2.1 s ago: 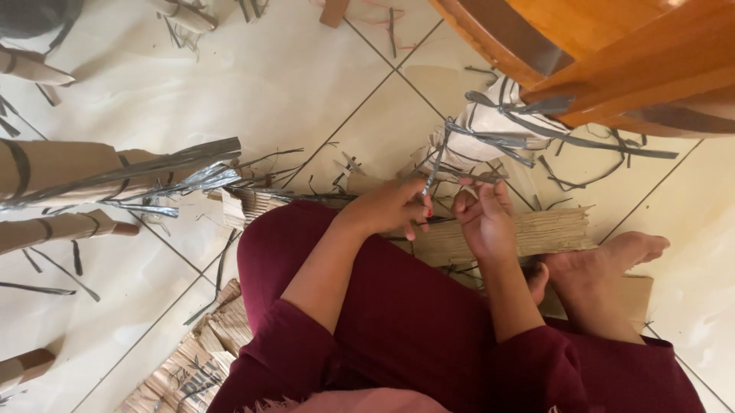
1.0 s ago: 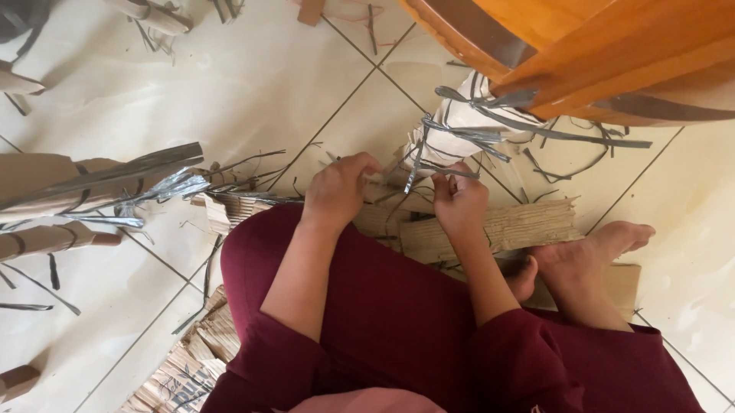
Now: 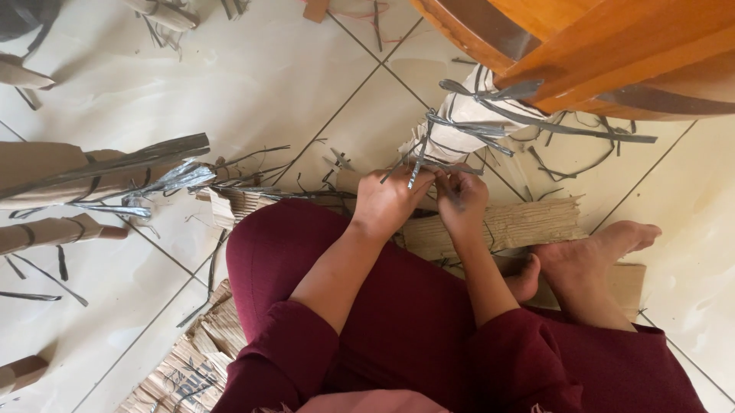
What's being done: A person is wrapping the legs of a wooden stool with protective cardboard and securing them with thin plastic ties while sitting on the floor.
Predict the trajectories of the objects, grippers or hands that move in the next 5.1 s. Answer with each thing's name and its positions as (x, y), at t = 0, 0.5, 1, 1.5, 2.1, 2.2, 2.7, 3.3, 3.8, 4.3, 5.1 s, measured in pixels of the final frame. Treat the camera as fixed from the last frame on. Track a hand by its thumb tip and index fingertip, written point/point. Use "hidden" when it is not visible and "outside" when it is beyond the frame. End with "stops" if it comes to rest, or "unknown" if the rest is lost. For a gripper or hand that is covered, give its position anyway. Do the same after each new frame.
left hand: (428, 180)/(421, 186) (426, 183)/(438, 176) (430, 176)/(440, 172) (427, 173)/(436, 176) (427, 182)/(429, 175) (425, 180)/(420, 173) (427, 186)/(422, 174) (423, 179)/(412, 169) (426, 185)/(403, 171) (425, 185)/(398, 167) (405, 171)/(386, 159)
right hand: (443, 174)/(444, 182) (441, 178)/(436, 178) (437, 186)/(438, 190) (447, 191)/(448, 174) (437, 180)/(438, 179) (436, 181)/(436, 178) (438, 178)/(438, 179) (432, 180)/(427, 180) (423, 186)/(426, 183) (428, 186)/(430, 182) (448, 170)/(462, 159)

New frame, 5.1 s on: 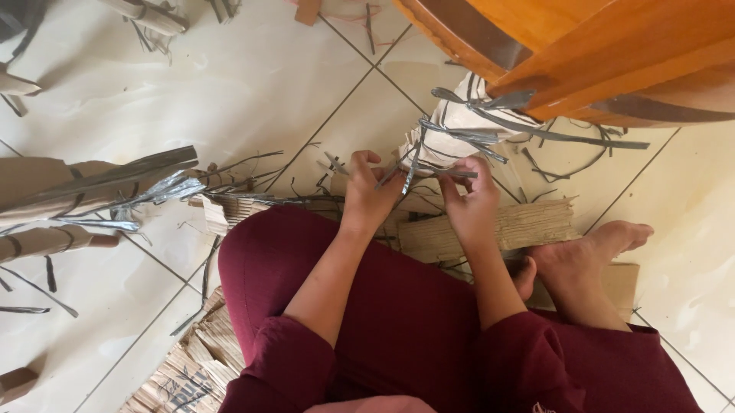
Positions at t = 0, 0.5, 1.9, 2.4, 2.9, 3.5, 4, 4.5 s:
round wooden stool: (563, 60) (580, 35) outside outside outside outside outside outside
left hand: (402, 174)/(382, 161) (407, 176)/(398, 139) (417, 168)/(377, 148) (552, 197)/(522, 138) (562, 42)/(554, 59) (605, 82)/(580, 52) (588, 88)/(573, 61) (497, 222)/(497, 202)
right hand: (444, 172)/(458, 162) (446, 155)/(518, 122) (505, 164)/(513, 150) (558, 115)/(590, 94) (573, 114)/(588, 72) (536, 196)/(513, 186) (500, 159)/(497, 154) (571, 167)/(587, 158)

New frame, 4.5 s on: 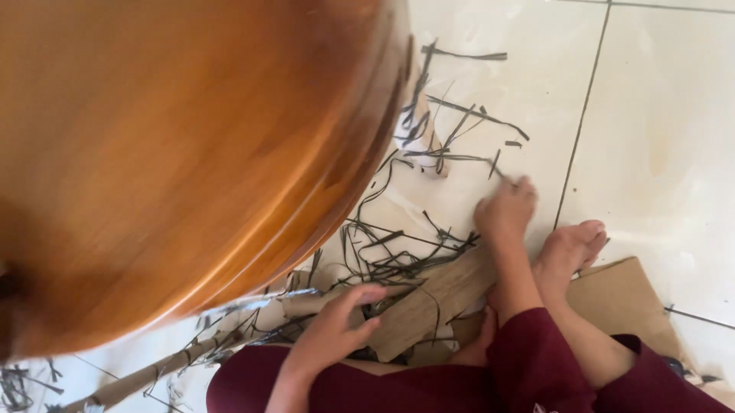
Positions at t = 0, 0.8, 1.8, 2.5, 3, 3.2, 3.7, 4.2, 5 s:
round wooden stool: (195, 155) (275, 132) (268, 116) (312, 99) (341, 76) (207, 134) (186, 164) (238, 162) (238, 106)
left hand: (378, 315)/(382, 290) (323, 297)/(303, 265) (386, 264)/(355, 243) (408, 254)/(390, 237) (395, 260)/(379, 238) (354, 263)/(339, 231) (234, 244)/(176, 236) (254, 252)/(220, 243) (258, 300)/(215, 303)
right hand: (490, 199)/(503, 183) (352, 295)/(361, 294) (284, 247)/(298, 206) (331, 237)/(338, 211) (224, 333)/(259, 336) (126, 333)/(101, 327) (245, 308)/(222, 269) (319, 335)/(301, 365) (456, 216)/(417, 193)

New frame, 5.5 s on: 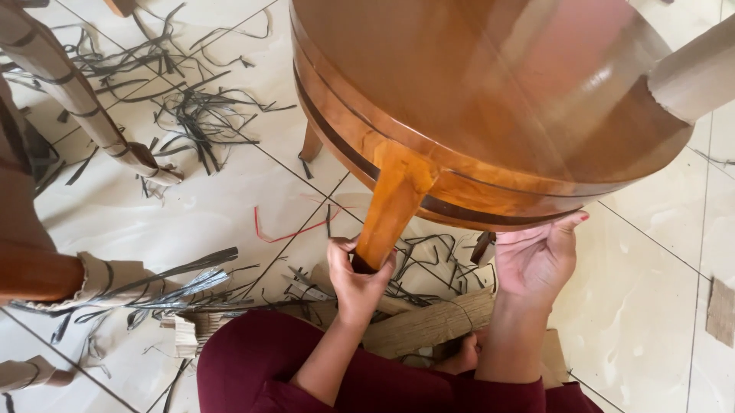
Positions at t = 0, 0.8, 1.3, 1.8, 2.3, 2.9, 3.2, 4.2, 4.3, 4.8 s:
round wooden stool: (482, 109) (490, 136) (500, 142) (494, 145) (520, 147) (495, 160) (486, 206) stops
flat brown cardboard strip: hidden hidden hidden hidden hidden (393, 311) (392, 313) (433, 313) (447, 310) (413, 279)
left hand: (388, 254)/(354, 251) (410, 263)/(386, 251) (373, 262)/(390, 237) (367, 300)/(383, 277) (380, 337)/(368, 321) (380, 322)/(370, 309) (367, 305)/(365, 299) (416, 326)/(426, 305) (431, 316)/(432, 306) (409, 288)/(396, 244)
right hand: (580, 223)/(566, 188) (576, 231)/(568, 196) (389, 245)/(425, 227) (412, 246)/(440, 223) (425, 240)/(455, 216) (389, 250)/(422, 228) (416, 275)/(442, 249) (425, 285)/(430, 283) (434, 289)/(436, 287) (446, 310)/(443, 287)

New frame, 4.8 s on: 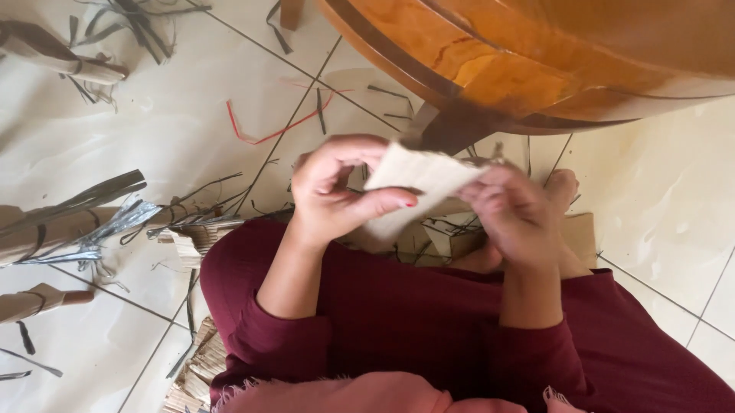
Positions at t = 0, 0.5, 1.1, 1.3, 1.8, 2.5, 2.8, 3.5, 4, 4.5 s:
flat brown cardboard strip: (413, 189) (388, 169) (388, 130) (372, 125) (295, 112) (328, 119) stops
curled cardboard sleeve: hidden (446, 210) (394, 217) (396, 197) (443, 253) (408, 213) (346, 202) hidden (401, 162) (394, 165)
left hand: (409, 200)/(387, 141) (384, 176)/(348, 140) (387, 147)/(376, 138) (366, 132)/(362, 132) (379, 176)/(360, 89) (410, 204)/(410, 191) (400, 188)/(401, 184) (388, 184)/(385, 183) (406, 185)/(404, 180) (407, 177)/(408, 179)
right hand: (462, 217)/(459, 188) (382, 211)/(380, 212) (415, 217)/(407, 210) (429, 209)/(429, 210) (501, 258)/(431, 211) (417, 236)/(415, 216) (415, 223)/(412, 200) (409, 219)/(409, 202) (384, 239)/(396, 224) (421, 207)/(438, 191)

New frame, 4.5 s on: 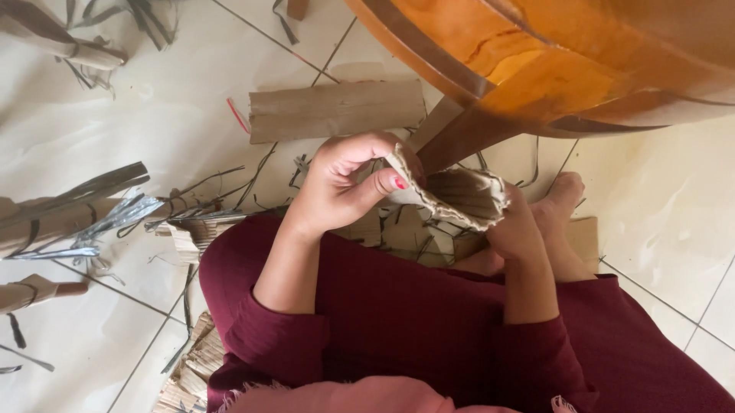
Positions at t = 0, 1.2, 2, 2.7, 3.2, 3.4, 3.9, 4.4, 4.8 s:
curled cardboard sleeve: hidden (419, 226) (453, 207) (411, 165) (402, 167) (407, 169) (407, 164) (407, 168) (415, 163)
thin dark plastic tie: hidden hidden (561, 198) (484, 184) (530, 185) (523, 180) (533, 179) (520, 169) (516, 154)
left hand: (417, 180)/(418, 181) (417, 184)/(419, 180) (442, 181)/(442, 177) (428, 145)/(412, 132) (427, 144)/(413, 139) (433, 153)/(420, 145) (436, 152)/(420, 147) (432, 154)/(418, 143) (423, 149)/(443, 103)
right hand: (423, 207)/(441, 191) (431, 200)/(434, 179) (471, 199)/(496, 193) (479, 189)/(484, 189) (553, 183)/(545, 172) (541, 190)/(534, 163) (531, 181)/(547, 136) (513, 177)/(519, 154) (516, 153)/(498, 160)

